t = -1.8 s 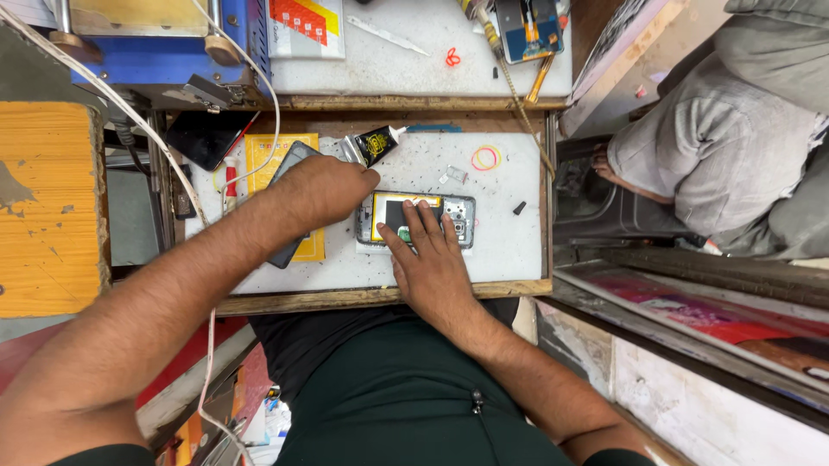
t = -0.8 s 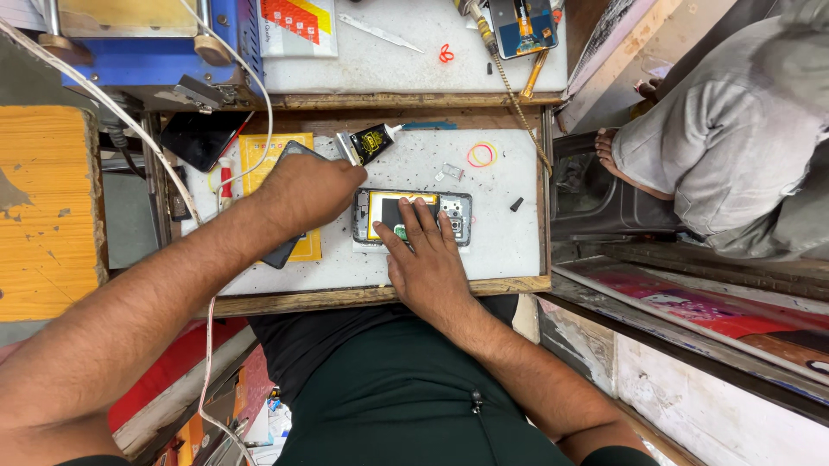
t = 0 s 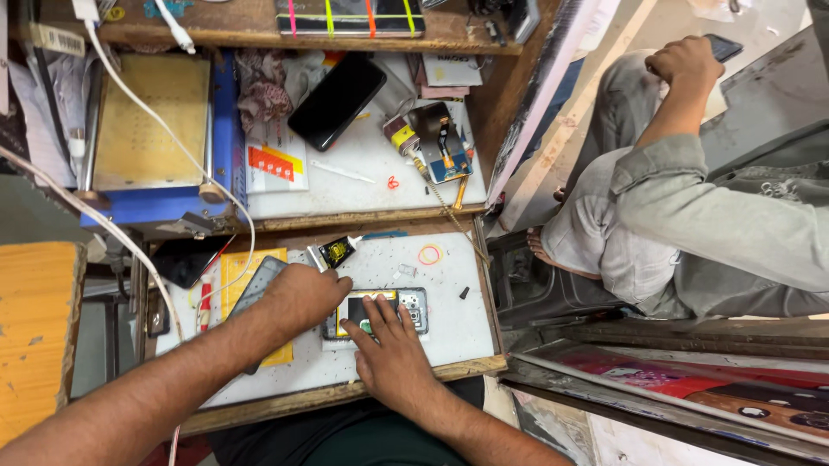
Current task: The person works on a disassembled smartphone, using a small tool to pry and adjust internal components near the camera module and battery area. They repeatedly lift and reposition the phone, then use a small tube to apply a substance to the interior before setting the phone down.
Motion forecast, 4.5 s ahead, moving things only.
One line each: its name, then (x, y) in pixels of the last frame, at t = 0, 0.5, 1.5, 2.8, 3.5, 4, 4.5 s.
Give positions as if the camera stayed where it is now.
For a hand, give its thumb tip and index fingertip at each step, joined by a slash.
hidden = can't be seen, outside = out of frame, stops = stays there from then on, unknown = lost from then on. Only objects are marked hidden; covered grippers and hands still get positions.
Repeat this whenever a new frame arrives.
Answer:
left hand: (329, 297)/(335, 287) (327, 302)/(325, 284) (325, 294)/(331, 287) (357, 348)/(368, 292) stops
right hand: (361, 357)/(348, 322) (359, 355)/(346, 321) (358, 356)/(344, 321) (440, 348)/(436, 347) (430, 326)/(425, 282) (419, 334)/(430, 283) (417, 334)/(431, 284)

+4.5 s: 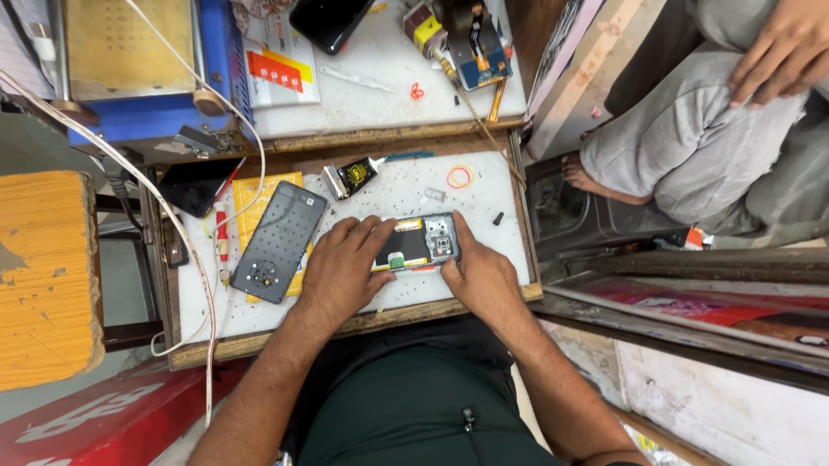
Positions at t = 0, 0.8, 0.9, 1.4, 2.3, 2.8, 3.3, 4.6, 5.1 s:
left hand: (390, 280)/(390, 221) (386, 279)/(387, 216) (384, 278)/(384, 217) (388, 278)/(383, 221) (390, 274)/(391, 214) (388, 276)/(391, 214) (390, 274)/(391, 214) (331, 262)/(305, 214) (333, 197)/(304, 170)
right hand: (447, 264)/(463, 211) (445, 261)/(457, 210) (448, 262)/(458, 210) (450, 263)/(458, 213) (454, 257)/(460, 206) (455, 257)/(457, 205) (461, 258)/(460, 207) (467, 278)/(463, 267) (492, 221)/(493, 213)

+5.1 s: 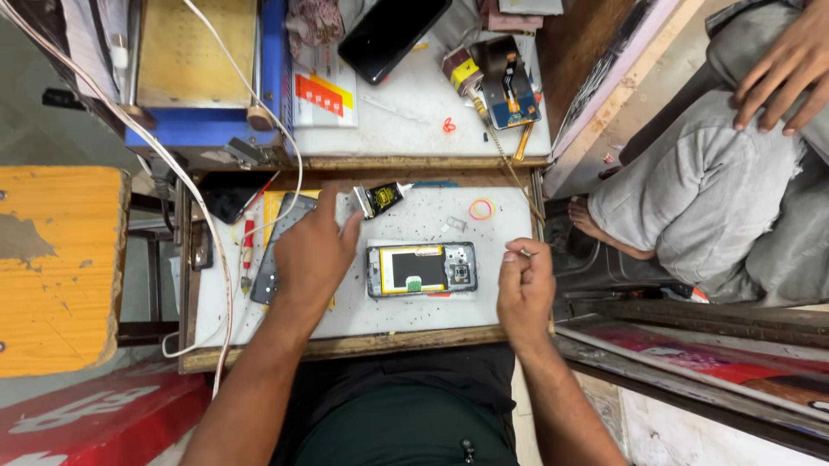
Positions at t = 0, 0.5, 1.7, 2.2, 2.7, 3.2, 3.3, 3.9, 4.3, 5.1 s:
black and yellow glue tube: (381, 198) (297, 288) (319, 295) (351, 298) (362, 300) (364, 298) (364, 298) (359, 297) (357, 282) (358, 265)
left hand: (355, 218)/(330, 189) (285, 249)/(283, 236) (306, 275)/(322, 283) (350, 303)/(348, 282) (351, 302)/(354, 286) (350, 297)/(356, 285) (350, 297)/(356, 284) (342, 292)/(350, 283) (342, 282)/(350, 273) (342, 267)/(350, 254)
right hand: (510, 256)/(511, 248) (496, 312)/(492, 304) (400, 338)/(392, 306) stops

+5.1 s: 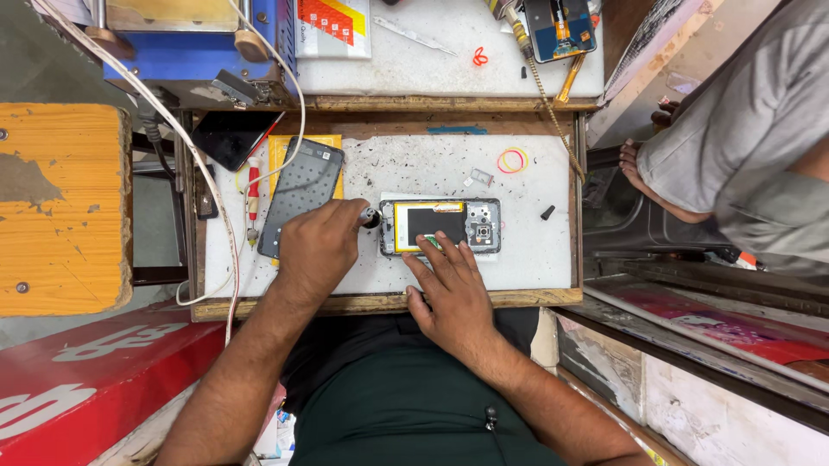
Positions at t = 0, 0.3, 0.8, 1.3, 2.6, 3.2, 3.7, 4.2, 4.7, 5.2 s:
black and yellow glue tube: (369, 217) (368, 208) (367, 199) (377, 193) (428, 193) (450, 191) (466, 191) (485, 189) (479, 194) (486, 191)
left hand: (353, 218)/(361, 204) (356, 209)/(362, 197) (360, 196)/(362, 185) (362, 193)/(370, 179) (413, 188)/(424, 183) (437, 188)/(446, 181) (454, 188)/(462, 182) (476, 191)/(483, 182) (474, 201)/(482, 177) (479, 193)/(484, 185)
right hand: (412, 291)/(409, 257) (411, 290)/(408, 256) (412, 290)/(409, 256) (411, 290)/(408, 256) (408, 293)/(405, 258) (405, 294)/(403, 259) (405, 293)/(404, 259) (407, 295)/(409, 260) (498, 255)/(500, 233) (503, 251)/(544, 196)

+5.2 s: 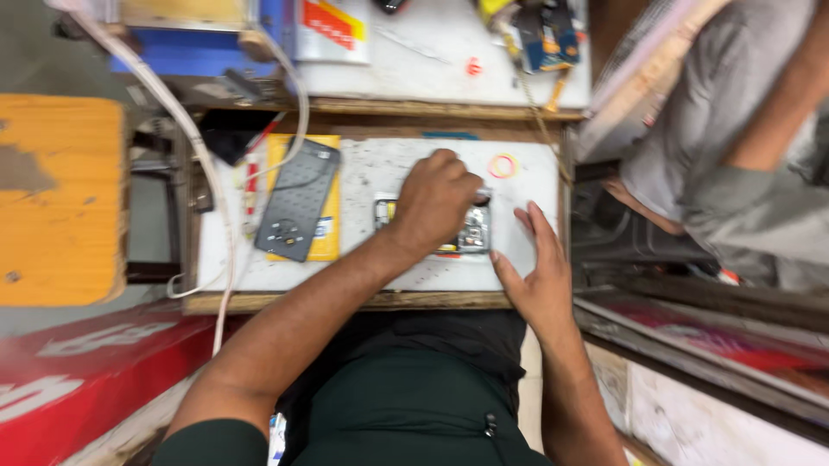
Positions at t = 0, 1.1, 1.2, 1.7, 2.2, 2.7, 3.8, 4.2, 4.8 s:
black and yellow glue tube: (479, 195) (479, 214) (480, 217) (479, 235) (480, 238) (477, 245) (454, 253) (441, 254) (425, 251)
left hand: (472, 197)/(477, 189) (467, 219)/(477, 210) (468, 222)/(476, 213) (468, 234)/(477, 226) (470, 238)/(478, 230) (463, 245)/(473, 233) (440, 255)/(451, 243) (428, 257)/(438, 245) (410, 256)/(421, 242)
right hand: (495, 254)/(534, 200) (471, 263)/(515, 205) (471, 263)/(508, 208) (472, 263)/(485, 220) (474, 260)/(497, 210) (468, 265)/(480, 223) (471, 265)/(484, 225) (472, 266)/(484, 228) (448, 262)/(485, 225)

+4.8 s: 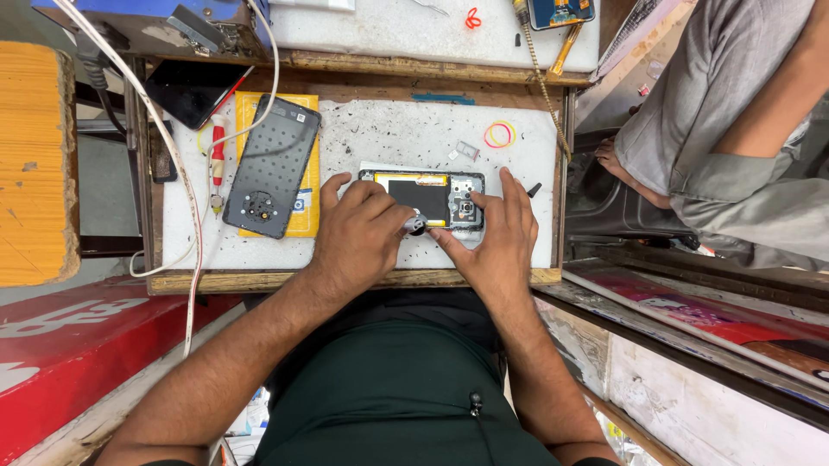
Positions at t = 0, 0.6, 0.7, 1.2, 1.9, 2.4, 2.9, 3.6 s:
black and yellow glue tube: (413, 223) (404, 225) (398, 226) (381, 225) (362, 226) (346, 221) (344, 205) (346, 165)
left hand: (397, 228)/(409, 214) (388, 227)/(398, 216) (383, 228)/(393, 217) (362, 228)/(374, 214) (345, 228)/(358, 213) (331, 225)/(340, 209) (327, 210)/(339, 193) (331, 172)/(336, 157)
right hand: (437, 234)/(477, 196) (455, 232)/(479, 197) (454, 232)/(479, 196) (441, 245)/(479, 194) (446, 252)/(478, 193) (454, 249)/(477, 193) (455, 249)/(482, 184) (520, 247)/(561, 204)

